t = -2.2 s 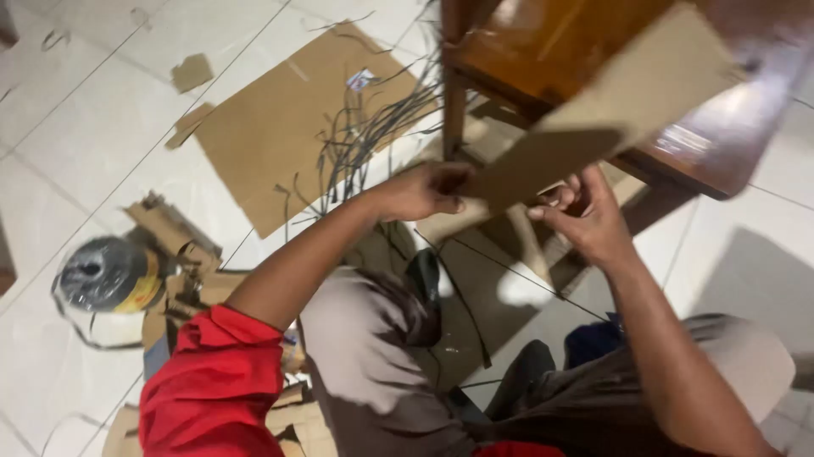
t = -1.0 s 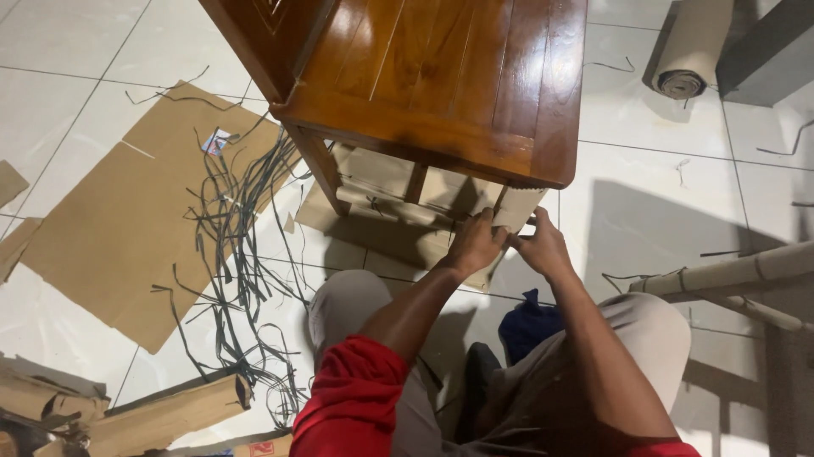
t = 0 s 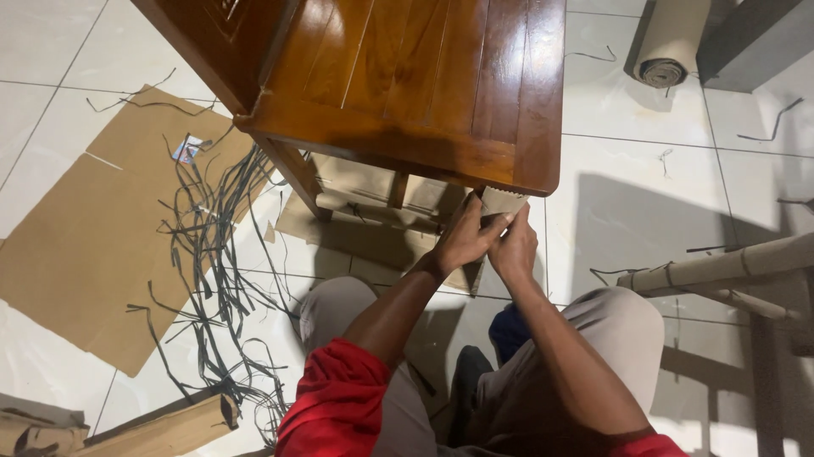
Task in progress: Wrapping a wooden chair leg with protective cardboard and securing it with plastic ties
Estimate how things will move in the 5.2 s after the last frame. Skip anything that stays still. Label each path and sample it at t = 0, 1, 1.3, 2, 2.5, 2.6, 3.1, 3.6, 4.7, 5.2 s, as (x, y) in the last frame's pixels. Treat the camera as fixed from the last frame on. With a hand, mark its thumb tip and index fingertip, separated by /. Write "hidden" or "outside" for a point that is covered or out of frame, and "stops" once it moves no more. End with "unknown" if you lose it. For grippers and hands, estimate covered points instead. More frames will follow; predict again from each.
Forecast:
brown corrugated cardboard strip: (501, 207) (486, 234) (485, 232) (481, 231) (475, 242) stops
black plastic tie: (420, 378) (420, 378) (420, 378) (420, 378) (420, 378) (420, 378) (420, 378) (420, 378) (254, 368) (310, 345)
glossy wooden chair: (410, 83) (405, 100) stops
left hand: (511, 217)/(494, 197) (487, 249)/(461, 237) (489, 245)/(470, 227) (488, 244)/(467, 209) (466, 270)/(449, 224) (447, 268)/(433, 234) (408, 290)/(393, 277) (375, 339)/(365, 322) (345, 345)/(324, 332) (321, 327)/(323, 332)
right hand: (492, 223)/(511, 204) (470, 246)/(494, 235) (468, 246)/(499, 217) (466, 253)/(507, 219) (466, 267)/(517, 252) (473, 280)/(501, 270) (426, 333)/(426, 320) (392, 360)/(398, 355) (369, 364)/(378, 344) (394, 331)/(388, 319)

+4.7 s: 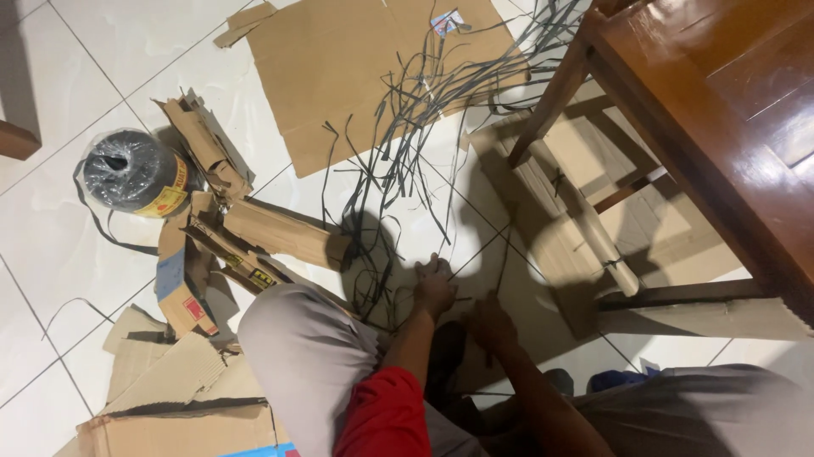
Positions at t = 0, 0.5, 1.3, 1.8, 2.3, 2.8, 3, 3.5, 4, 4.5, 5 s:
brown corrugated cardboard strip: (706, 317) (706, 317) (706, 317) (706, 317) (706, 317) (706, 317) (706, 317) (682, 277) (698, 277) (687, 274) (683, 276)
black plastic tie: (501, 277) (500, 278) (495, 269) (526, 274) (614, 277) (741, 346) (731, 391) (805, 332) outside (790, 305) (750, 292)
left hand: (455, 286)/(443, 262) (448, 257)/(443, 262) (473, 263)/(472, 260) (510, 251)/(509, 255) (576, 278)/(574, 281) (689, 327)/(682, 244) (692, 324)/(665, 246) (697, 303)/(677, 255) (700, 290)/(697, 266) (654, 282)/(673, 258) (654, 247)/(644, 246)
right hand: (465, 317)/(480, 306) (494, 304)/(494, 291) (498, 286)/(496, 274) (509, 297)/(514, 299) (576, 301)/(584, 299) (662, 351)/(640, 334) (687, 392)/(674, 369) (727, 305)/(727, 293) (682, 289)/(712, 284) (682, 279)/(700, 274) (662, 275)/(694, 272)

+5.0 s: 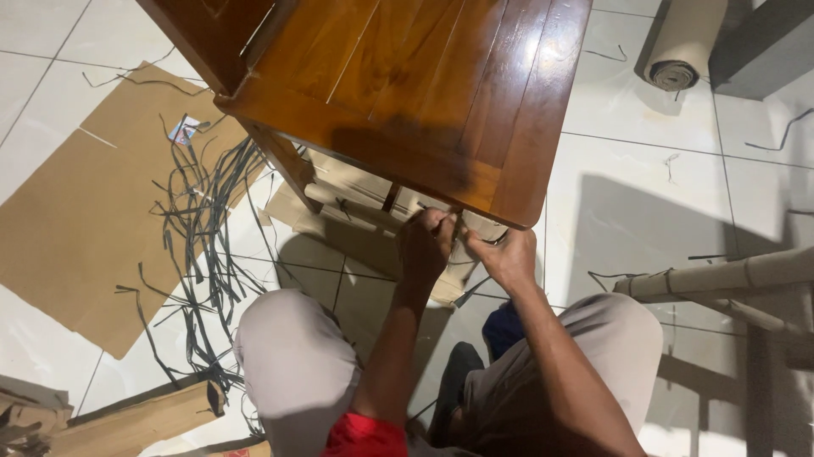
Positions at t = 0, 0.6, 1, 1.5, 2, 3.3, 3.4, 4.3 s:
black plastic tie: (477, 241) (473, 237) (476, 243) (493, 241) (490, 246) (489, 254) stops
left hand: (454, 219)/(448, 222) (474, 242)/(471, 248) (480, 246)/(474, 250) (490, 243)/(485, 248) (492, 258)/(489, 259) (481, 253)/(494, 252) (480, 255)/(494, 252) (480, 252)/(479, 256)
right hand: (468, 238)/(486, 222) (476, 238)/(491, 226) (482, 236)/(495, 231) (516, 238)/(518, 240) (483, 272)/(483, 285) (501, 283)/(491, 288) (502, 284)/(491, 290) (512, 291)/(507, 299)

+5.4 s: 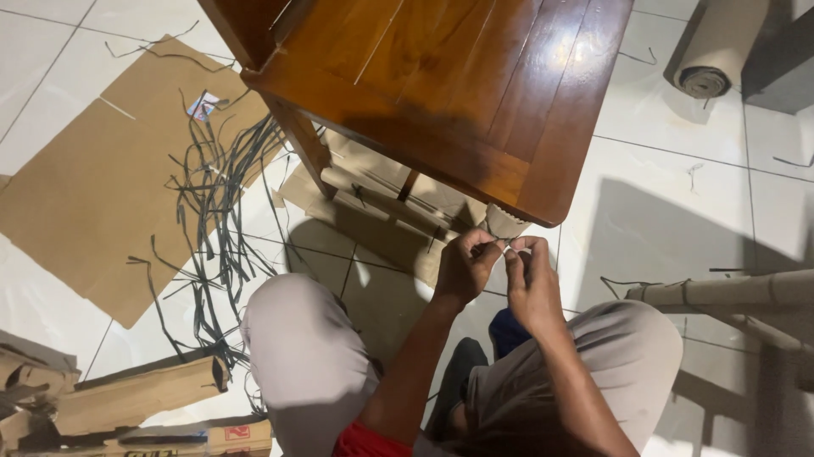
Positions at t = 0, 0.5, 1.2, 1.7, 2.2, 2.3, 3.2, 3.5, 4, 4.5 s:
black plastic tie: (505, 244) (501, 238) (495, 236) (502, 239) (498, 243) (506, 242) (506, 233) (508, 235) (511, 240) (504, 224)
left hand: (502, 247)/(496, 254) (496, 243)/(491, 254) (470, 224)/(495, 242) (457, 218)/(506, 243) (498, 239)/(514, 243) (498, 239)/(506, 248) (484, 233)/(489, 245) (500, 239)/(511, 250) (504, 241)/(515, 265) (469, 205)/(481, 229)
right hand: (513, 257)/(514, 247) (510, 251)/(499, 243) (509, 247)/(503, 251) (514, 247)/(506, 258) (509, 255)/(503, 264) (510, 256)/(502, 263) (530, 232)/(541, 216) (533, 216)/(540, 208) (534, 214)/(537, 195) (537, 212)/(538, 213)

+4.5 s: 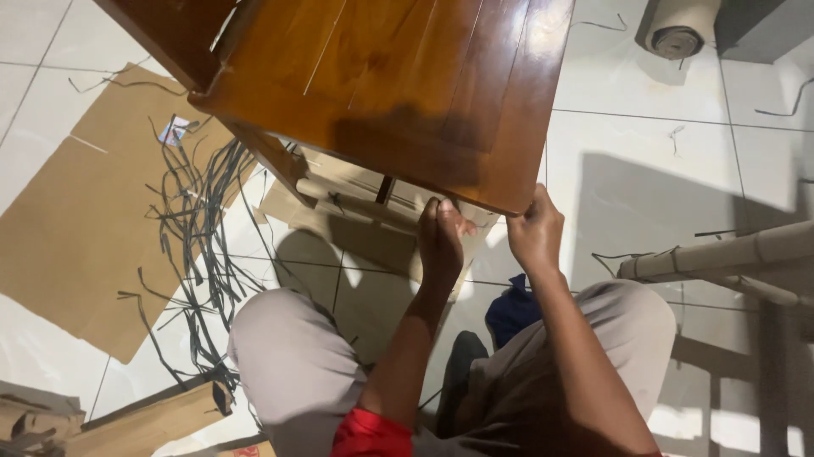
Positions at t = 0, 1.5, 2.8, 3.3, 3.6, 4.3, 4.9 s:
black plastic tie: (481, 216) (484, 225) (496, 227) (496, 226) (498, 218) (495, 220) (490, 216)
left hand: (442, 201)/(458, 224) (480, 228)/(468, 221) (484, 222)/(485, 223) stops
right hand: (514, 200)/(515, 201) (497, 229)/(496, 226) (499, 242)/(501, 241) (494, 238)/(487, 238) (495, 233)/(488, 232) (497, 222)/(502, 220) (495, 223)/(491, 224)

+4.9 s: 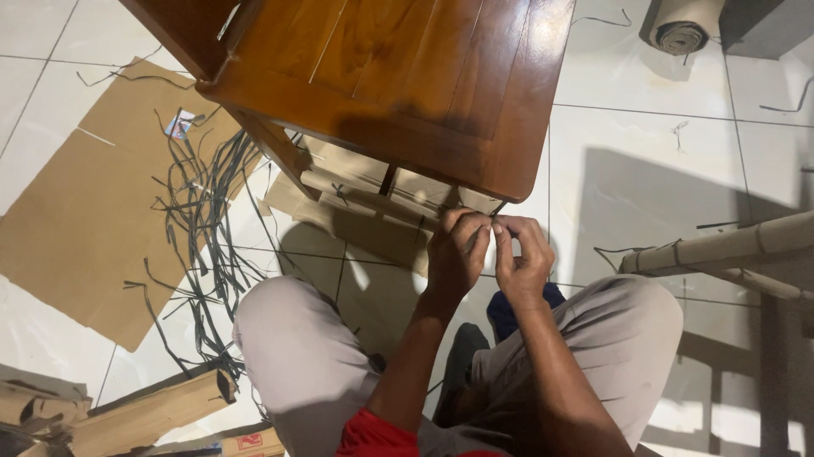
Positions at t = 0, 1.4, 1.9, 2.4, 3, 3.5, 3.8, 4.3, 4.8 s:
right hand: (500, 221)/(496, 222) (500, 225)/(498, 223) (491, 229)/(488, 223) (493, 228)/(489, 228) (494, 233)/(491, 229) (501, 225)/(502, 223) (518, 218)/(518, 226) (530, 217)/(525, 223) (522, 216)/(514, 207)

